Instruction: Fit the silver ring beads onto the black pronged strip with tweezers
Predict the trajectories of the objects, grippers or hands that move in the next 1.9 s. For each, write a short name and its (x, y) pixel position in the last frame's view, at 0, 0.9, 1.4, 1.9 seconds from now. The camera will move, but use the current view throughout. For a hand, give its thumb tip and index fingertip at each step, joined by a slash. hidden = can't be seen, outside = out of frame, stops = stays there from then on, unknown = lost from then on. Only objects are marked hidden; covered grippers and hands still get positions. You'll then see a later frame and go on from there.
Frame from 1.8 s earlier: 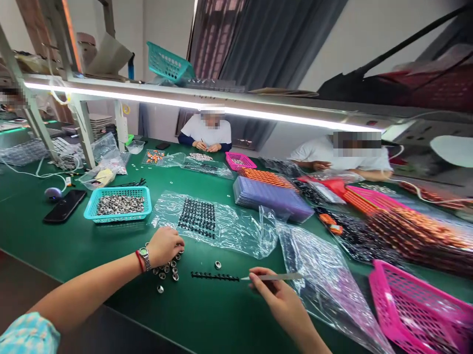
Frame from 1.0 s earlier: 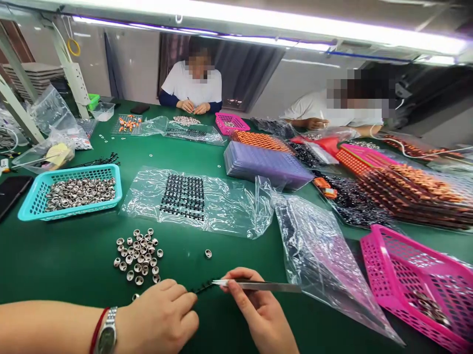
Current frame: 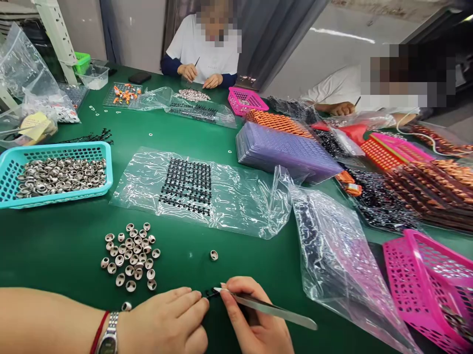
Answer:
metal tweezers: (266, 308) (265, 317) (267, 324) outside
black pronged strip: (208, 294) (199, 301) (200, 312) (199, 313)
left hand: (203, 342)/(198, 332) (186, 323)/(183, 321) (188, 337)/(195, 330) (182, 353)/(191, 338)
right hand: (224, 292)/(224, 293) (225, 300)/(226, 307) (225, 313)/(224, 311) outside

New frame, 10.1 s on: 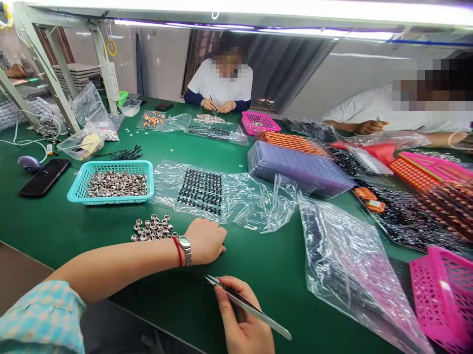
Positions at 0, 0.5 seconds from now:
left hand: (227, 250)/(219, 244) (195, 297)/(200, 306)

